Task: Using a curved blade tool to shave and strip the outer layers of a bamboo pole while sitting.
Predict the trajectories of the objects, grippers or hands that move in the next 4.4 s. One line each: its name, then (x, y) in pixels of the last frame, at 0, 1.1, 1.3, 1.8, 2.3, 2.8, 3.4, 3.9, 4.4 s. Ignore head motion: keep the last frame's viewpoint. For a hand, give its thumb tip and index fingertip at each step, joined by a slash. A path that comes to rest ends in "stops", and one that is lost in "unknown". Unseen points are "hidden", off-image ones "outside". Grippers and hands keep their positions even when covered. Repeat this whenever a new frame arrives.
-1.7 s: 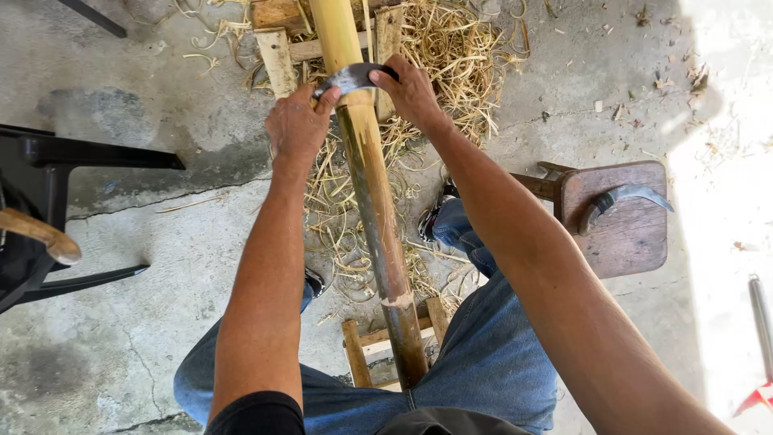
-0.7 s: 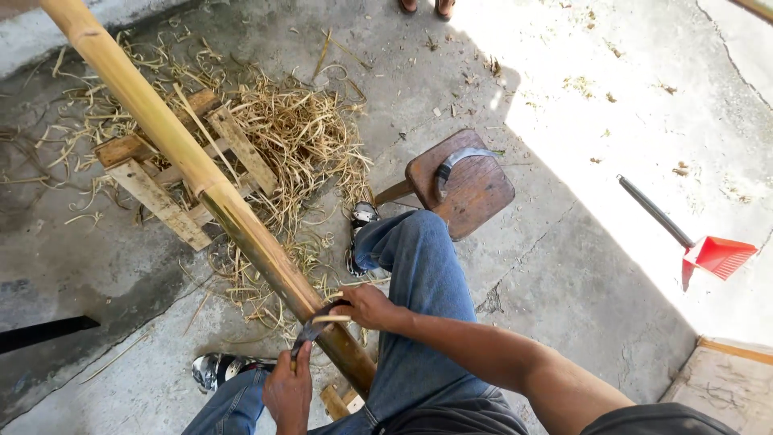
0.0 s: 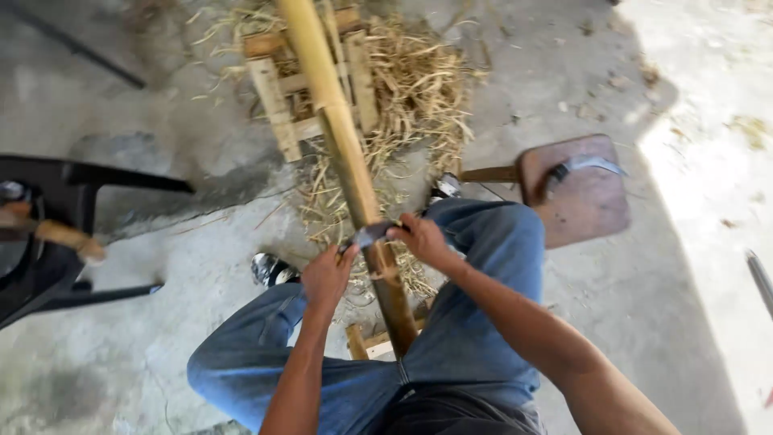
curved steel blade with dark handle: (370, 234) (329, 141) (337, 180) (353, 233) (318, 124) (366, 276) (313, 107) (356, 244) (314, 130)
left hand: (356, 249)/(338, 258) (318, 155)/(302, 174) (327, 195)/(314, 215) (336, 244)/(329, 259) (310, 135)/(299, 152) (355, 286)/(338, 306) (305, 122)/(297, 140) (348, 260)/(336, 281) (304, 143)/(301, 161)
right hand: (388, 231)/(398, 227) (348, 142)/(366, 143) (357, 176)/(376, 177) (376, 230)/(391, 235) (336, 118)/(354, 119) (389, 271)/(406, 273) (331, 102)/(345, 98) (379, 241)/(391, 225) (338, 117)/(353, 121)

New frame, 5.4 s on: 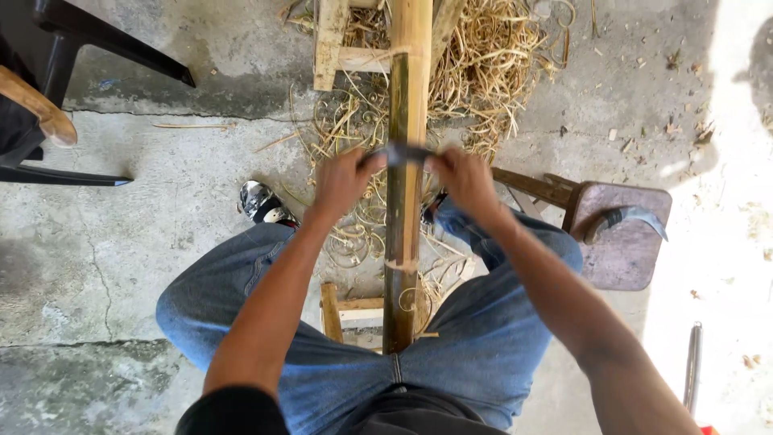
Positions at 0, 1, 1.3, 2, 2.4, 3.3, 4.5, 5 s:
curved steel blade with dark handle: (400, 153) (402, 255) (407, 94) (400, 188) (397, 189) (400, 243) (399, 235) (395, 49)
left hand: (383, 162)/(358, 175) (387, 260)/(367, 264) (387, 104)/(368, 121) (387, 197)/(368, 209) (382, 191)/(364, 201) (388, 253)/(367, 260) (382, 239)/(371, 245) (379, 62)/(367, 78)
right hand: (435, 159)/(441, 169) (436, 260)/(447, 269) (447, 97)/(448, 109) (438, 196)/(448, 202) (434, 195)/(444, 205) (437, 258)/(448, 266) (429, 242)/(446, 253) (433, 50)/(448, 56)

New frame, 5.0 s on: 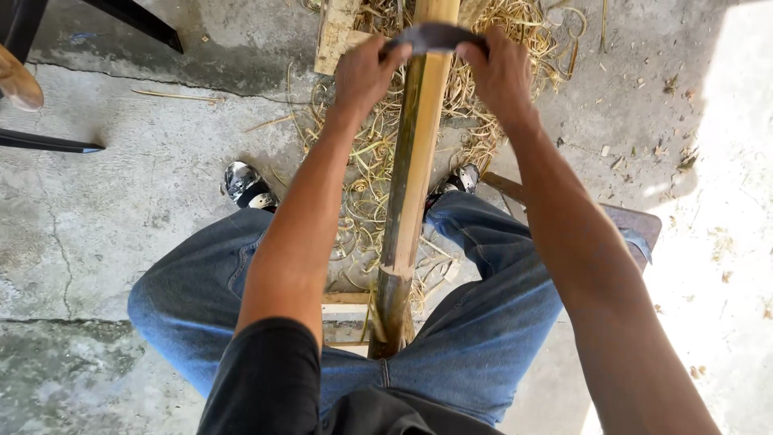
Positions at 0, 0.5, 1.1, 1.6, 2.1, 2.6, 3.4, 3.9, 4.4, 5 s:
curved steel blade with dark handle: (425, 36) (414, 97) (313, 206) (309, 185) (441, 68) (442, 53) (393, 250) (444, 18) (409, 197) (443, 20)
long bamboo pole: (418, 118) (418, 118) (418, 118) (420, 134) (424, 120) stops
left hand: (409, 48)/(391, 64) (398, 109)/(380, 120) (308, 235)/(311, 251) (304, 219)/(305, 237) (430, 76)/(403, 86) (433, 59)/(406, 58) (380, 254)/(358, 260) (428, 32)/(404, 33) (395, 204)/(373, 213) (426, 32)/(399, 48)
right hand: (465, 42)/(478, 51) (447, 110)/(466, 122) (447, 234)/(451, 230) (389, 250)/(389, 240) (465, 81)/(473, 80) (458, 72)/(470, 81) (415, 264)/(423, 273) (467, 30)/(479, 38) (436, 206)/(446, 214) (470, 29)/(484, 36)

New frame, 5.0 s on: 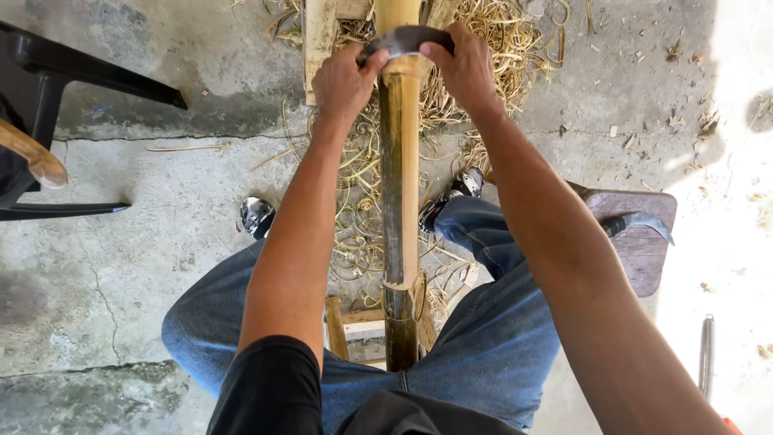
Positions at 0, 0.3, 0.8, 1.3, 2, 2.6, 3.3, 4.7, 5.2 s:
curved steel blade with dark handle: (400, 40) (400, 62) (384, 261) (401, 94) (402, 190) (382, 54) (391, 160) (387, 279) (395, 54)
left hand: (385, 55)/(365, 73) (386, 77)/(367, 91) (368, 270)/(348, 276) (385, 105)/(366, 124) (389, 201)/(369, 214) (366, 70)/(353, 88) (379, 171)/(365, 182) (374, 279)/(365, 285) (379, 70)/(362, 86)
right hand: (426, 42)/(442, 45) (424, 69)/(441, 73) (414, 274)/(429, 270) (427, 94)/(436, 97) (431, 196)/(446, 200) (413, 54)/(430, 60) (423, 163)/(441, 174) (419, 283)/(436, 290) (427, 58)/(440, 58)

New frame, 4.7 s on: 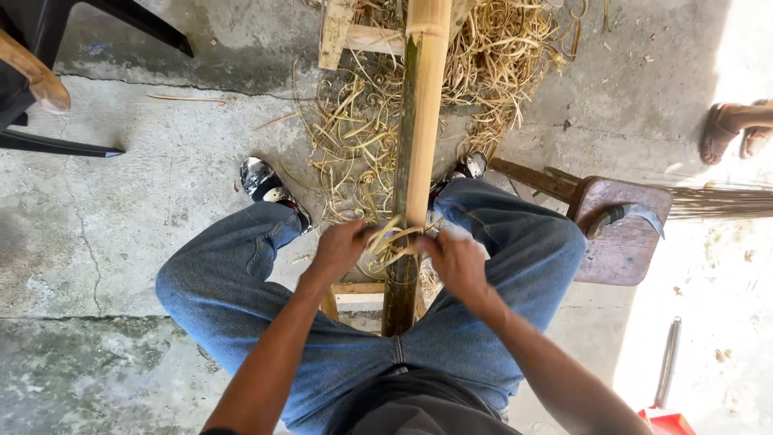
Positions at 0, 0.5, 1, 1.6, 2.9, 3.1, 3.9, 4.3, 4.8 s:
curved steel blade with dark handle: (389, 234) (429, 1) (415, 103) (306, 163) (426, 28) (416, 54) (407, 65) (423, 29) (387, 246)
left hand: (376, 234)/(365, 240) (411, 15)/(388, 33) (401, 114)/(380, 125) (315, 196)/(317, 214) (415, 37)/(385, 48) (405, 65)/(376, 76) (394, 70)/(366, 83) (407, 38)/(380, 52) (376, 241)/(346, 249)
right hand: (421, 241)/(436, 250) (461, 8)/(473, 13) (448, 111)/(457, 120) (418, 189)/(433, 184) (448, 44)/(458, 50) (438, 73)/(449, 76) (442, 72)/(448, 85) (448, 38)/(456, 48) (417, 251)/(424, 259)

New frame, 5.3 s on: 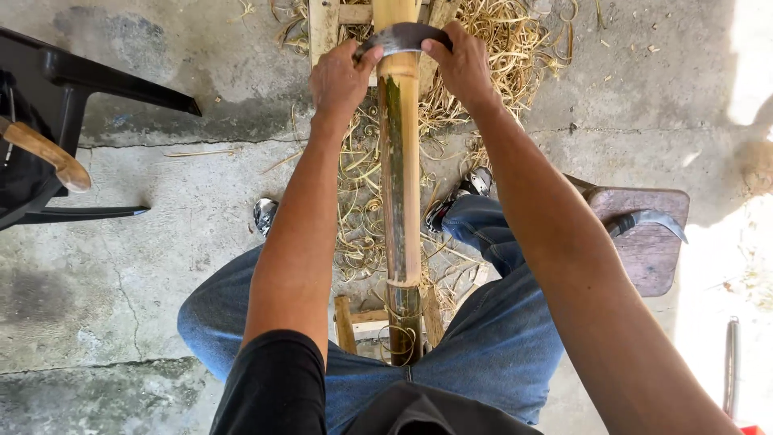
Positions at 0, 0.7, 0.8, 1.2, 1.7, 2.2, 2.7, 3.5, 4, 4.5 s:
curved steel blade with dark handle: (397, 37) (399, 277) (394, 238) (398, 45) (402, 254) (396, 59) (393, 138) (393, 38) (396, 195) (393, 138)
left hand: (380, 52)/(360, 69) (384, 279)/(363, 282) (379, 245)/(359, 255) (383, 61)/(365, 75) (390, 265)/(367, 272) (379, 70)/(365, 87) (379, 147)/(366, 156) (374, 55)/(361, 71) (377, 207)/(370, 216) (375, 147)/(366, 161)
right hand: (423, 44)/(437, 46) (429, 279)/(438, 285) (431, 248)/(440, 254) (429, 50)/(441, 51) (439, 257)/(447, 262) (430, 58)/(442, 63) (426, 140)/(441, 146) (423, 44)/(437, 49) (430, 201)/(444, 207) (429, 140)/(442, 150)

